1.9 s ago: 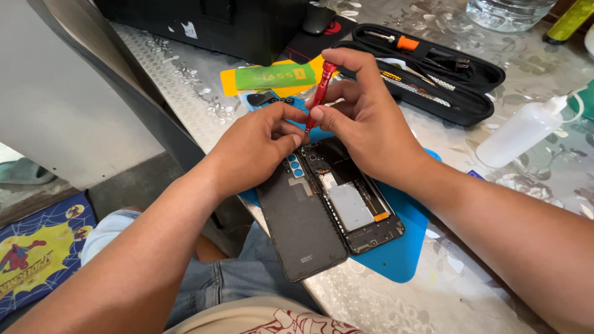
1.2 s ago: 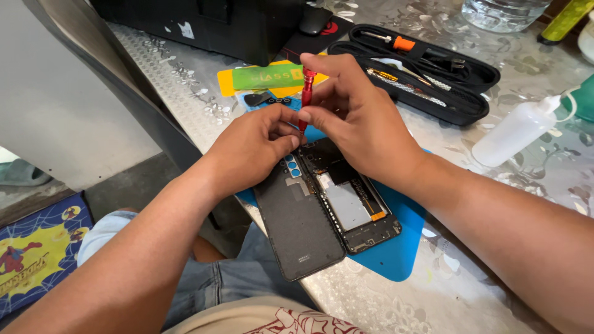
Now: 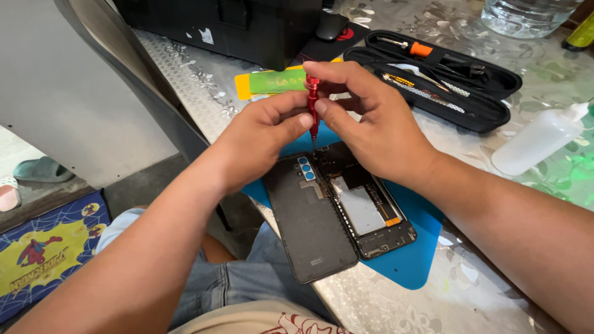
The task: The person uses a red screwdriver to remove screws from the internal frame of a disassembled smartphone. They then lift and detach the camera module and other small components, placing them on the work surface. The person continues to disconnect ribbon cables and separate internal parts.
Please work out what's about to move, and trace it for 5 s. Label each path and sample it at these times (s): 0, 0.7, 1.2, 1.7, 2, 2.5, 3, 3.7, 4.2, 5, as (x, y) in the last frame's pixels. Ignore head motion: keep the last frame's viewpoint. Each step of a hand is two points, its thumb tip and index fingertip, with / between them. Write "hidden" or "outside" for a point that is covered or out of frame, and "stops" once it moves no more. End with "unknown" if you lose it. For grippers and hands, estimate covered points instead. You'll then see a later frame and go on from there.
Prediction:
left hand: (310, 120)/(325, 102) (327, 129)/(326, 114) (320, 118)/(324, 113) (313, 113)/(326, 107) (320, 123)/(320, 115) (318, 123)/(324, 119) (318, 118)/(333, 109) (318, 120)/(324, 118) (316, 119)/(330, 111) (318, 119)/(318, 113)
right hand: (319, 106)/(306, 67) (318, 101)/(314, 74) (318, 103)/(313, 67) (323, 104)/(316, 74) (329, 93)/(311, 77) (330, 100)/(316, 76) (329, 99)/(314, 76) (325, 103)/(314, 73) (327, 103)/(316, 72) (322, 105)/(318, 71)

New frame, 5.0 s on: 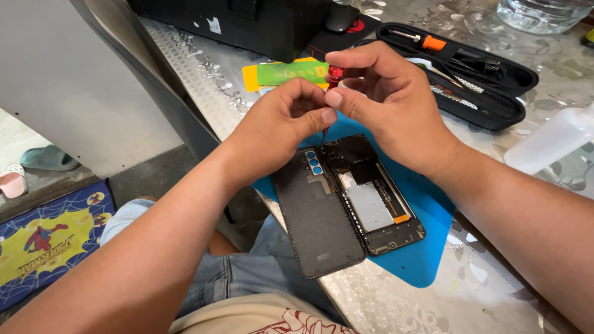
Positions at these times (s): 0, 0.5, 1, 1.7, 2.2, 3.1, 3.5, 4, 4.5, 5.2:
left hand: (329, 113)/(329, 108) (328, 113)/(332, 105) (329, 113)/(333, 105) (328, 124)/(333, 111) (331, 125)/(329, 115) (324, 110)/(333, 107) (332, 116)/(336, 101) (323, 127)/(333, 113) (334, 122)/(328, 109) (339, 120)/(330, 108)

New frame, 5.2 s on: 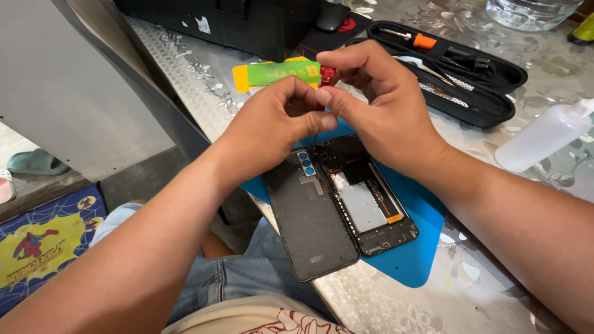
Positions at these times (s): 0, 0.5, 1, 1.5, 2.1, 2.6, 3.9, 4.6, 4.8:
left hand: (330, 120)/(322, 108) (327, 113)/(324, 107) (324, 114)/(326, 108) (317, 107)/(327, 100) (317, 109)/(324, 101) (317, 114)/(326, 104) (324, 117)/(324, 107) (326, 120)/(321, 107) (320, 116)/(328, 104)

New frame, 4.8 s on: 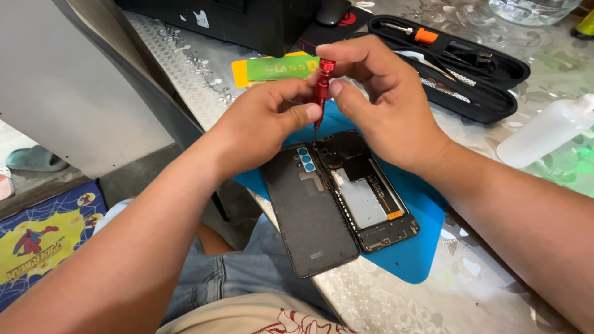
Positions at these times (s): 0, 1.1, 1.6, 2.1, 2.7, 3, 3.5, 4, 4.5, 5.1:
red precision screwdriver: (321, 97) (323, 94) (337, 82) (333, 90) (340, 85) (337, 83) (333, 85) (342, 93) (335, 101) (339, 108)
left hand: (320, 112)/(328, 100) (314, 140)/(315, 120) (310, 133)/(311, 115) (295, 111)/(288, 96) (311, 97)/(307, 83) (305, 97)/(303, 86) (309, 125)/(307, 113) (315, 135)/(318, 124) stops
right hand: (332, 91)/(325, 60) (329, 91)/(327, 47) (341, 74)/(346, 35) (336, 83)/(336, 45) (342, 76)/(345, 42) (333, 88)/(340, 37) (333, 91)/(338, 33) (342, 95)/(339, 40) (334, 103)/(328, 51) (344, 93)/(341, 70)

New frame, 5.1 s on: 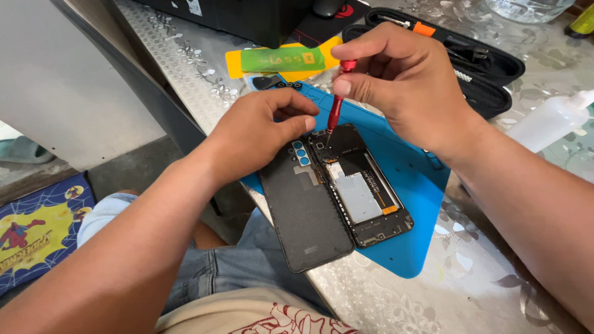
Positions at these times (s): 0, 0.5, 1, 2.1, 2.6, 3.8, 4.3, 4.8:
left hand: (312, 125)/(316, 116) (328, 124)/(342, 116) (342, 126)/(329, 116) (332, 121)/(338, 114) (339, 119)/(347, 98) (345, 120)/(351, 93) (347, 129)/(347, 107) (345, 135)/(339, 111)
right hand: (343, 84)/(340, 60) (340, 88)/(323, 58) (338, 101)/(325, 59) (341, 99)/(324, 61) (342, 92)/(323, 61) (344, 92)/(326, 59) (343, 91)/(329, 60) (338, 99)/(324, 63)

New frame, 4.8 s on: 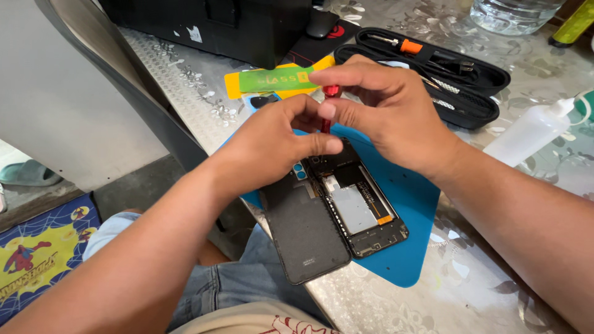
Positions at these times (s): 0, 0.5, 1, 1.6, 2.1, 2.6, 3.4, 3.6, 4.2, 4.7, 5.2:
left hand: (337, 146)/(331, 123) (334, 141)/(330, 125) (332, 137)/(326, 125) (335, 142)/(327, 128) (336, 134)/(331, 122) (327, 132)/(329, 124) (325, 129)/(331, 119) (325, 121)/(331, 114) (329, 125)/(337, 119) stops
right hand: (329, 113)/(314, 80) (326, 104)/(315, 75) (326, 109)/(315, 77) (325, 111)/(314, 79) (328, 108)/(314, 74) (330, 109)/(315, 67) (333, 101)/(316, 58) (331, 104)/(315, 60) (332, 103)/(315, 61) (334, 103)/(316, 65) (339, 100)/(320, 68)

